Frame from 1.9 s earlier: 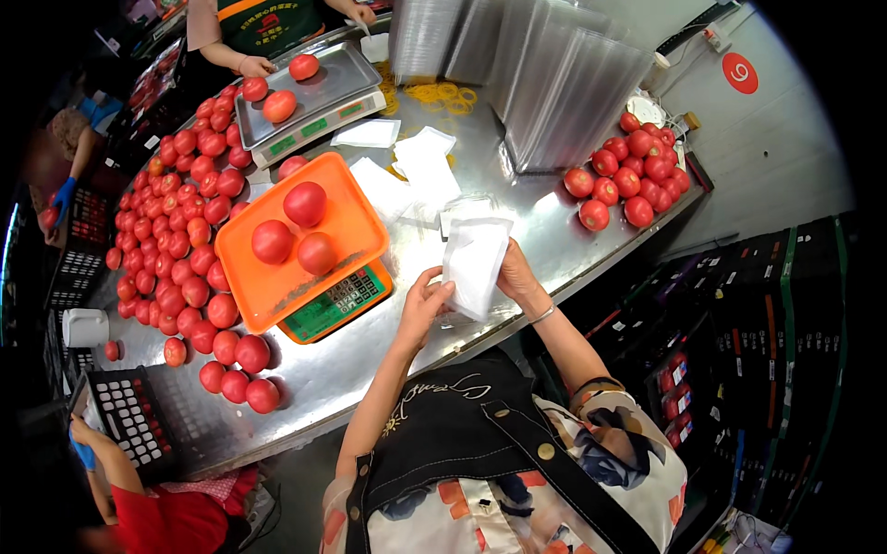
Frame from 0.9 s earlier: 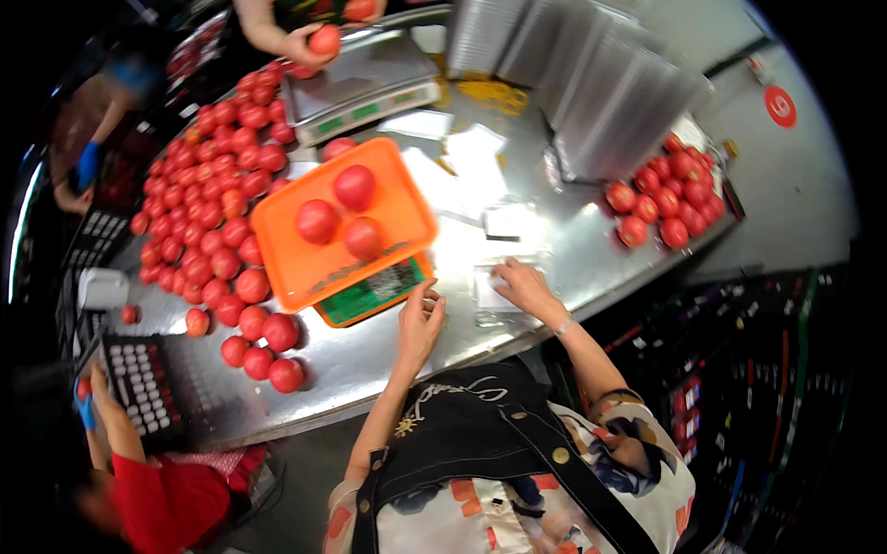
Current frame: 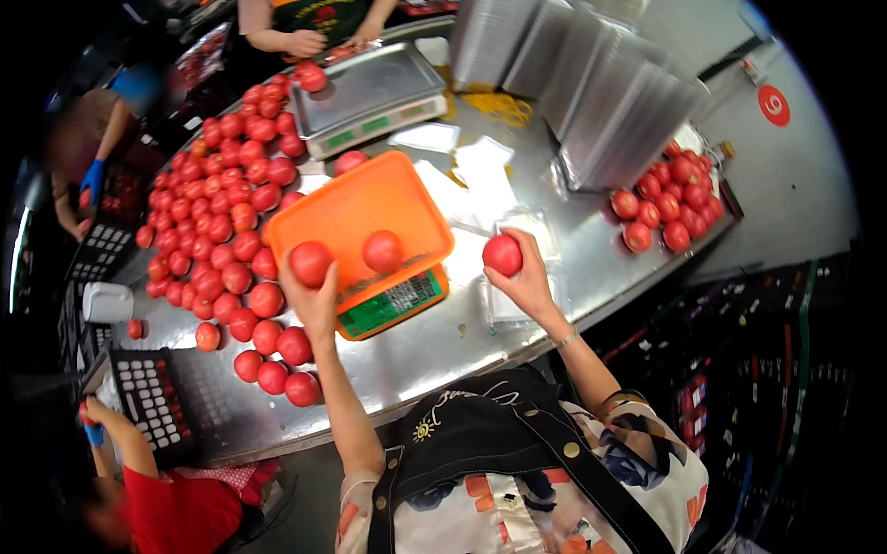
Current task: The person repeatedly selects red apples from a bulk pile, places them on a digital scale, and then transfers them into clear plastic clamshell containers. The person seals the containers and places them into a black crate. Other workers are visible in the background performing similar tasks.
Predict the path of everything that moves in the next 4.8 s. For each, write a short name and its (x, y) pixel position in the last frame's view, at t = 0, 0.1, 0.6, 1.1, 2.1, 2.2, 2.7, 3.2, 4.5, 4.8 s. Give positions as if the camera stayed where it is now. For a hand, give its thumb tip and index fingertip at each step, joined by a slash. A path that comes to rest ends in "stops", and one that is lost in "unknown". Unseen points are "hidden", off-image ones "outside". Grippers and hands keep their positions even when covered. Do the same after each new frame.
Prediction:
clear plastic clamshell box: (518, 295) (518, 295) (518, 295) (518, 295) (523, 297) (523, 300) (513, 301) (526, 292) (541, 283) (542, 281)
red tomato: (502, 255) (515, 286) (515, 291) (535, 308) (538, 313) (538, 313) (538, 313) (534, 311) (540, 306) hidden
red tomato: (310, 263) (310, 291) (493, 307) (510, 295) (510, 295) (510, 295) (510, 295) (517, 273) (527, 268) hidden
orange-red tomato: (383, 251) (383, 251) (383, 251) (384, 247) (532, 284) (532, 284) (532, 284) (548, 285) (561, 282) hidden
left hand: (332, 263)/(292, 246) (336, 290)/(292, 273) (494, 344)/(484, 290) (401, 252)/(375, 223) (464, 305)/(453, 292) (464, 324)/(456, 314) (470, 329)/(465, 317) (478, 285)/(483, 276) (496, 280)/(486, 288) (531, 308)/(500, 279)
right hand: (489, 268)/(504, 231) (505, 300)/(517, 265) (481, 327)/(490, 281) (540, 328)/(533, 295) (568, 270)/(551, 255) (564, 302)/(555, 280) (556, 327)/(551, 320) (501, 164)/(504, 167) (556, 224)/(562, 224) (557, 246)/(549, 246)

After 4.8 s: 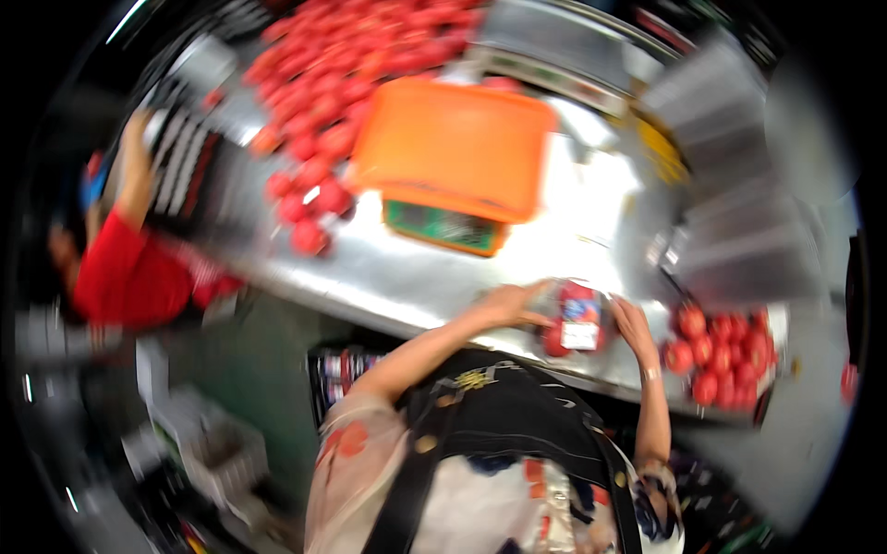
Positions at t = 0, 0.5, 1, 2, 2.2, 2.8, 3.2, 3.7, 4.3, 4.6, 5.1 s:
clear plastic clamshell box: (577, 319) (413, 340) (382, 397) hidden hidden hidden hidden hidden hidden hidden hidden
clear plastic clamshell box: hidden hidden hidden hidden hidden hidden hidden hidden (651, 250) (574, 260) (574, 260)
red tomato: (302, 153) (302, 153) (302, 153) (302, 153) (302, 153) (302, 153) (310, 150) (305, 141) (466, 138) (454, 143) (459, 144)
red tomato: hidden hidden hidden (360, 119) (360, 119) (360, 119) (360, 119) (360, 119) (360, 119) (356, 121) (347, 101)
left hand: (549, 332)/(544, 286) (387, 344)/(401, 317) (372, 408)/(380, 404) (383, 280)/(378, 270) (377, 283)/(375, 278) (374, 281)/(373, 277) (323, 148)/(292, 145) (318, 142)/(287, 125) (468, 149)/(458, 107) (369, 120)/(355, 100) (371, 111)/(345, 90)
right hand: (612, 302)/(604, 296) (457, 320)/(457, 323) (432, 325)/(416, 317) (783, 219)/(810, 219) (797, 218)/(797, 226) (806, 214)/(805, 226) (812, 222)/(814, 231) (805, 225)/(811, 238) (613, 301)/(617, 297) (529, 293)/(550, 276) (439, 159)/(453, 110)

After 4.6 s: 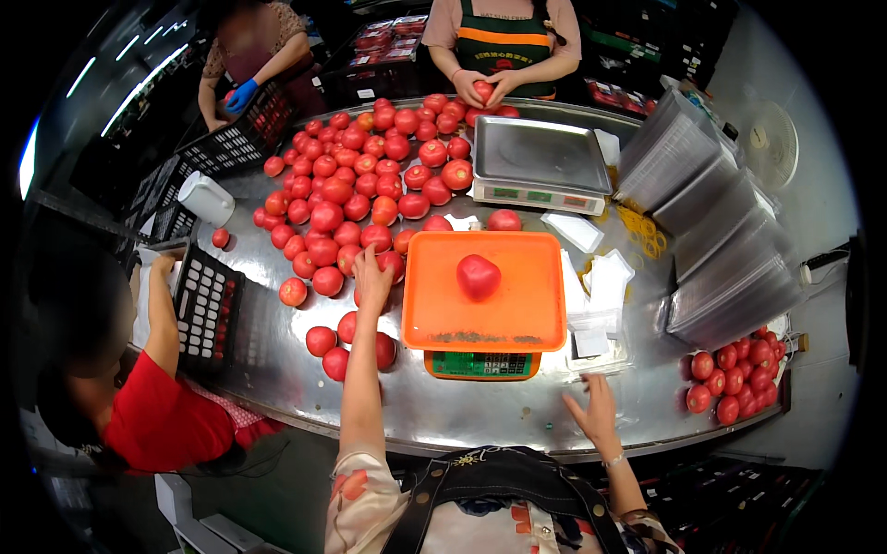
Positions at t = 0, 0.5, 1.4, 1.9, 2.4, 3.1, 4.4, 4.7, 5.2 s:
red tomato: (478, 276) (486, 279) (505, 282) stops
red tomato: (388, 266) (382, 250) (433, 291) (433, 291) (423, 278) (300, 322) stops
red tomato: (381, 350) (381, 350) (381, 350) (381, 350) (381, 350) (372, 354) (459, 297) stops
red tomato: (363, 386) (363, 386) (363, 386) (363, 386) (363, 386) (363, 386) (375, 345) stops
red tomato: (323, 251) (323, 251) (323, 251) (323, 251) (323, 251) (323, 251) (323, 251) (323, 251) (333, 214)
left hand: (398, 263)/(381, 243) (404, 258)/(374, 237) (408, 324)/(371, 278) (363, 328)/(321, 301) (437, 286)/(418, 257) (314, 319)/(293, 307) (394, 350)/(370, 328) (371, 302)/(350, 291) (345, 220)/(320, 200)
right hand: (569, 396)/(583, 377) (476, 300)/(482, 254) (559, 372)/(574, 345) (546, 374)/(553, 352) (473, 408)/(467, 395) (375, 374)/(363, 336) (535, 349)/(545, 324) (517, 306)/(530, 266) (501, 309)/(514, 263)

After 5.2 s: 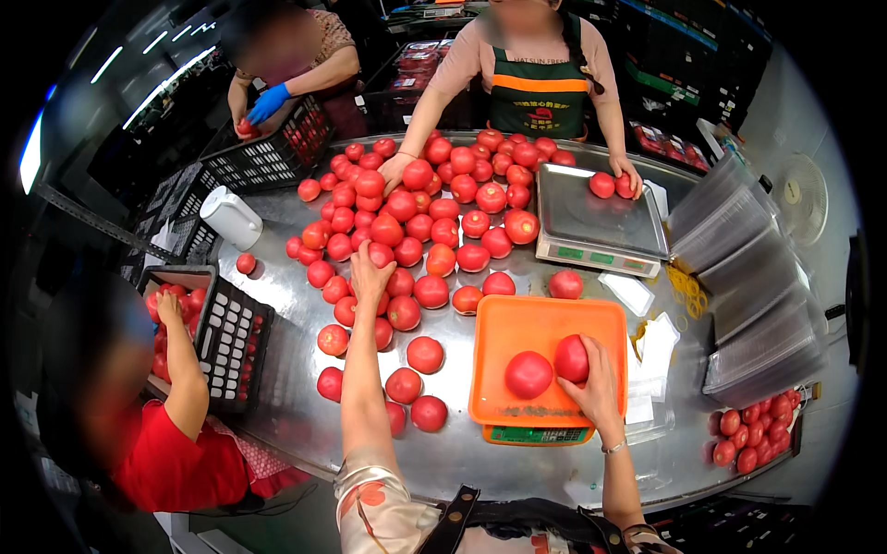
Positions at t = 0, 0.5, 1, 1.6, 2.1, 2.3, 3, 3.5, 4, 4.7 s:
red tomato: (528, 374) (528, 374) (528, 374) (513, 379) (409, 341) (395, 337) stops
red tomato: (377, 256) (414, 266) (464, 327) (410, 359) (370, 352) (374, 364) stops
red tomato: hidden hidden (351, 281) (351, 281) (351, 281) (351, 281) (530, 352) stops
left hand: (390, 264)/(363, 239) (415, 281)/(405, 257) (480, 341)/(451, 304) (431, 362)/(398, 342) (386, 350)/(354, 337) (364, 311)/(328, 298) (537, 368)/(519, 324) (352, 392)/(325, 373) (370, 418)/(342, 404) (403, 362)/(372, 349)
right hand: (562, 379)/(582, 335) (565, 375)/(585, 333) (538, 388)/(554, 352) (501, 397)/(516, 354) (405, 360)/(414, 323) (436, 362)/(444, 326) (560, 371)/(585, 333) (665, 418)/(684, 400) (615, 382)/(636, 350) (571, 373)/(590, 339)

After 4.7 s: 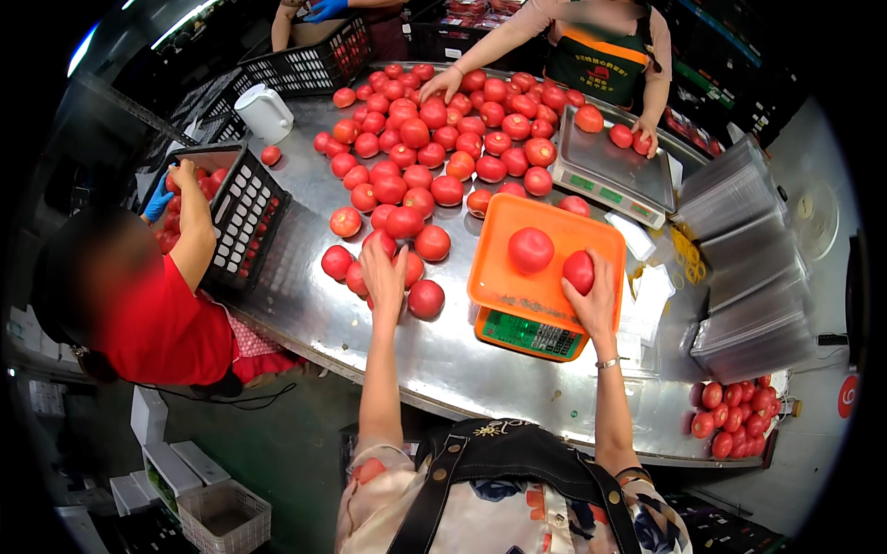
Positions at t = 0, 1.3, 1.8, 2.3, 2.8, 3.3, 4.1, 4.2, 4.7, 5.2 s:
red tomato: (579, 273) (599, 350) (565, 364) (532, 377) (435, 351) stops
red tomato: (405, 222) (588, 277) (585, 279) (585, 279) (585, 279) (585, 279) (585, 279) (585, 279) (575, 274) (645, 340)
red tomato: (529, 249) (529, 249) (529, 249) (529, 249) (529, 249) (529, 249) (529, 249) (529, 249) (526, 242) (568, 303)
white absorbent pad: hidden hidden hidden hidden (661, 294) (652, 282) (688, 325) (619, 394) stops
left hand: (407, 249)/(380, 232) (587, 298)/(599, 257) (414, 226)/(394, 207) (443, 251)/(426, 231) (407, 291)/(397, 273) (583, 399)/(577, 372) (547, 358)/(544, 335) (514, 316)/(505, 294) (534, 261)/(524, 213) (548, 285)/(573, 287)
right hand: (567, 280)/(589, 250) (589, 354)/(615, 332) unknown

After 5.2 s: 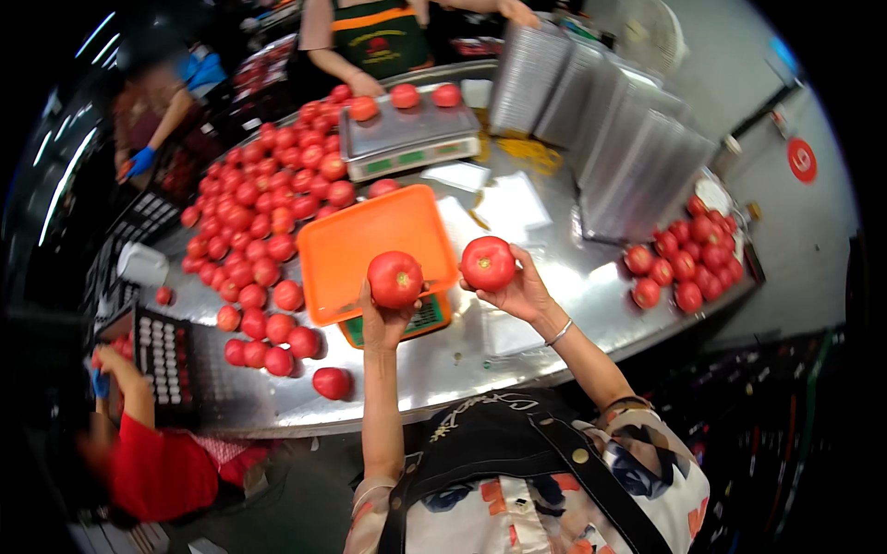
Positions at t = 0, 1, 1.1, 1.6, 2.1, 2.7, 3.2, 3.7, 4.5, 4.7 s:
clear plastic clamshell box: (516, 328) (516, 328) (526, 325) (519, 328) (512, 339) (534, 331) (534, 331) (557, 348) (648, 493) (648, 482)
red tomato: (488, 263) (543, 318) (543, 318) (539, 320) (534, 341) (548, 342) (548, 342) (554, 369) hidden hidden
red tomato: (395, 278) (502, 333) (502, 333) (498, 333) (488, 332) (514, 323) (514, 323) (558, 325) hidden hidden
yellow rubber band: hidden hidden hidden hidden (500, 272) (510, 299) (513, 307) hidden hidden hidden
left hand: (359, 278)/(396, 262) (458, 322)/(454, 315) (461, 329)/(460, 324) (482, 354)/(478, 343) (463, 339)/(465, 331) (471, 290)/(472, 309) (504, 352)/(488, 314) (539, 330)/(525, 296) (533, 380)/(539, 363) (531, 383)/(536, 364)
right hand: (514, 243)/(473, 250) (582, 277)/(562, 266) (567, 312)/(561, 291) (560, 353)/(560, 345) (503, 274)/(507, 270) (527, 284)/(526, 299) (549, 290)/(548, 290) (583, 352)/(576, 326) (644, 491)/(647, 493) (666, 452)/(666, 456)

